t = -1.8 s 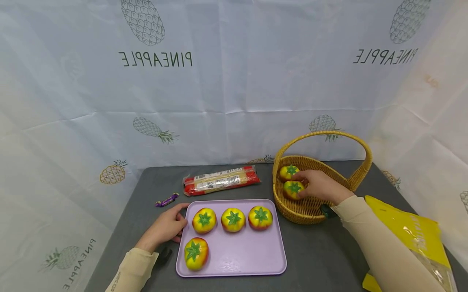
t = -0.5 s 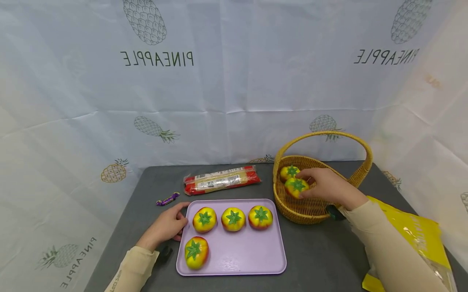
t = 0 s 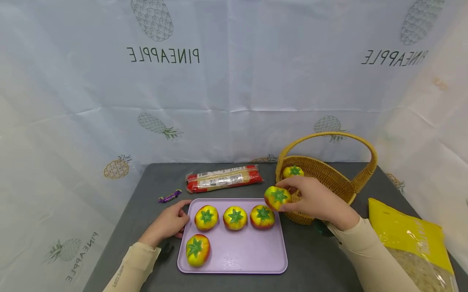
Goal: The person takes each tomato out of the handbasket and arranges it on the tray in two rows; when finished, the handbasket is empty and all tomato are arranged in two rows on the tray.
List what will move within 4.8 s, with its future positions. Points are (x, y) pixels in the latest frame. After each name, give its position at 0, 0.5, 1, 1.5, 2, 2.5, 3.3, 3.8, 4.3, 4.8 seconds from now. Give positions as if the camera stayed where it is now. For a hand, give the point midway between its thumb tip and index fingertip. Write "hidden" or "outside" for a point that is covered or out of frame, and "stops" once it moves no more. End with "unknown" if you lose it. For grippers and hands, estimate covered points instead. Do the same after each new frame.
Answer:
yellow-red tomato with green top: (277, 198) (249, 222) (238, 242) (235, 246) stops
right hand: (279, 201) (250, 226) (236, 247) (234, 252) (233, 253) (232, 254) (231, 252) (232, 250) (236, 245) (242, 238)

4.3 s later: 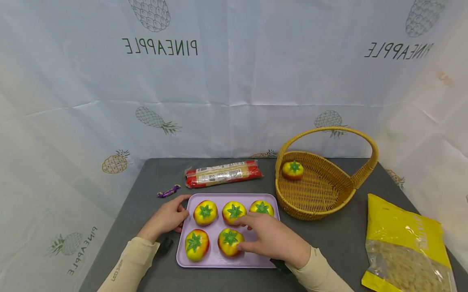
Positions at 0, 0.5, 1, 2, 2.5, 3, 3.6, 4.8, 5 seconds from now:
yellow-red tomato with green top: (292, 170) (292, 170) (292, 170) (293, 170) (293, 171) (293, 171) (294, 171) (276, 222) (270, 232)
right hand: (234, 241) (241, 234) (278, 192) (294, 167) (294, 169) (293, 170) (293, 171) (276, 225) (269, 236)

